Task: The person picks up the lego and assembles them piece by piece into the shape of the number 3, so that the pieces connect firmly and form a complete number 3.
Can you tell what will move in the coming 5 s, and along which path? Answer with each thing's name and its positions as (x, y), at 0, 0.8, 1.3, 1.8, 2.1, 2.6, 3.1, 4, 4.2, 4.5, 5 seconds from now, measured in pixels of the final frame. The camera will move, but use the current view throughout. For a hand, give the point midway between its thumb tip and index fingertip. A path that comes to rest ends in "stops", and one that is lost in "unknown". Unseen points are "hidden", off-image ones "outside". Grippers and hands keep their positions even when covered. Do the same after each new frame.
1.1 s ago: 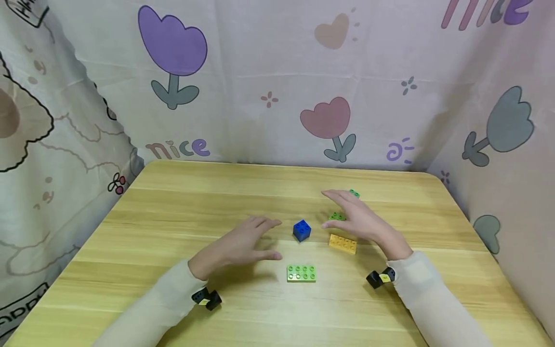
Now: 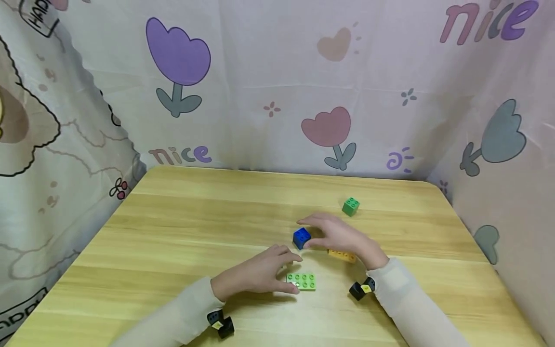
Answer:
blue square lego brick: (302, 238) (301, 238) (302, 239) (304, 238) (306, 239) (311, 241) (314, 248) (320, 258) (318, 262) (314, 268) (310, 271)
right hand: (296, 235) (293, 239) (294, 240) (294, 239) (296, 239) (301, 242) (306, 247) (312, 259) (308, 265) (305, 272) (300, 276)

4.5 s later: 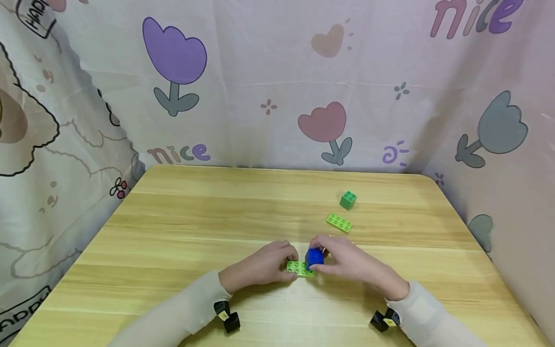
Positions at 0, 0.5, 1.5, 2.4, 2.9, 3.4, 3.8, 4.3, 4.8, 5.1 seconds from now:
left hand: (291, 274) (291, 275) (291, 276) (291, 276) (291, 275) (292, 274) (298, 268) stops
right hand: (305, 263) (300, 267) (298, 269) (301, 271) (300, 268) (307, 266) (306, 268) (307, 268) (323, 249) (331, 245)

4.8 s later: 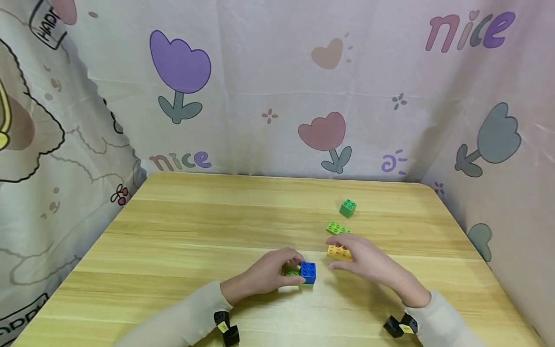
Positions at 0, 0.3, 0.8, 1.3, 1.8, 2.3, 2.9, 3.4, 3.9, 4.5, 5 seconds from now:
yellow lego plate: (340, 253) (340, 253) (340, 253) (341, 252) (339, 253) (338, 252) (333, 248) (324, 253) (315, 261) (305, 266) (302, 265)
right hand: (323, 256) (331, 252) (338, 253) (339, 256) (338, 257) (337, 255) (331, 253) (323, 258) (315, 265) (304, 271) (300, 271)

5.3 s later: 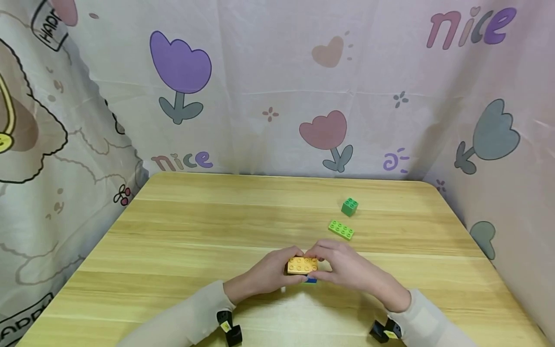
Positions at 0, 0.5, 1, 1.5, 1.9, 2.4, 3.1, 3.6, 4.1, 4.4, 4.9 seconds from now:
right hand: (301, 272) (303, 272) (303, 273) (302, 274) (303, 273) (303, 273) (303, 273) (311, 255) (328, 230) (336, 220) (341, 211)

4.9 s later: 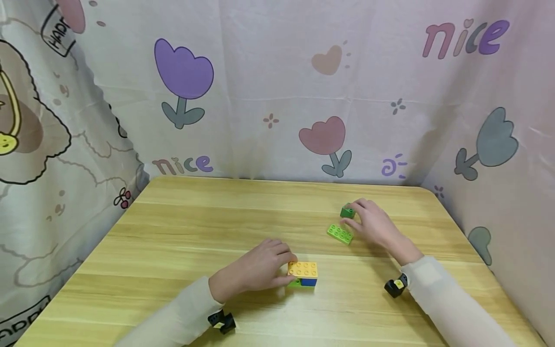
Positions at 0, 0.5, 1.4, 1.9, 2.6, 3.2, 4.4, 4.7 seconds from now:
dark green square lego brick: (348, 211) (348, 210) (346, 211) (349, 212) (343, 220) (335, 233) (315, 261) (311, 263)
right hand: (340, 216) (341, 209) (340, 208) (342, 210) (337, 220) (328, 233) (307, 263) (303, 266)

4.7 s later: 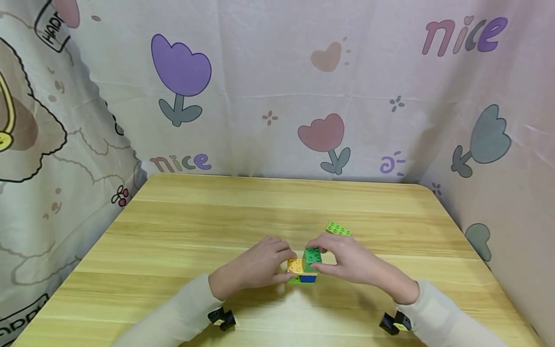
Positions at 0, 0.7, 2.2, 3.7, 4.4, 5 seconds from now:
left hand: (291, 271) (291, 271) (291, 272) (307, 265) stops
right hand: (304, 262) (301, 264) (307, 262) (319, 253) (339, 228) (339, 230)

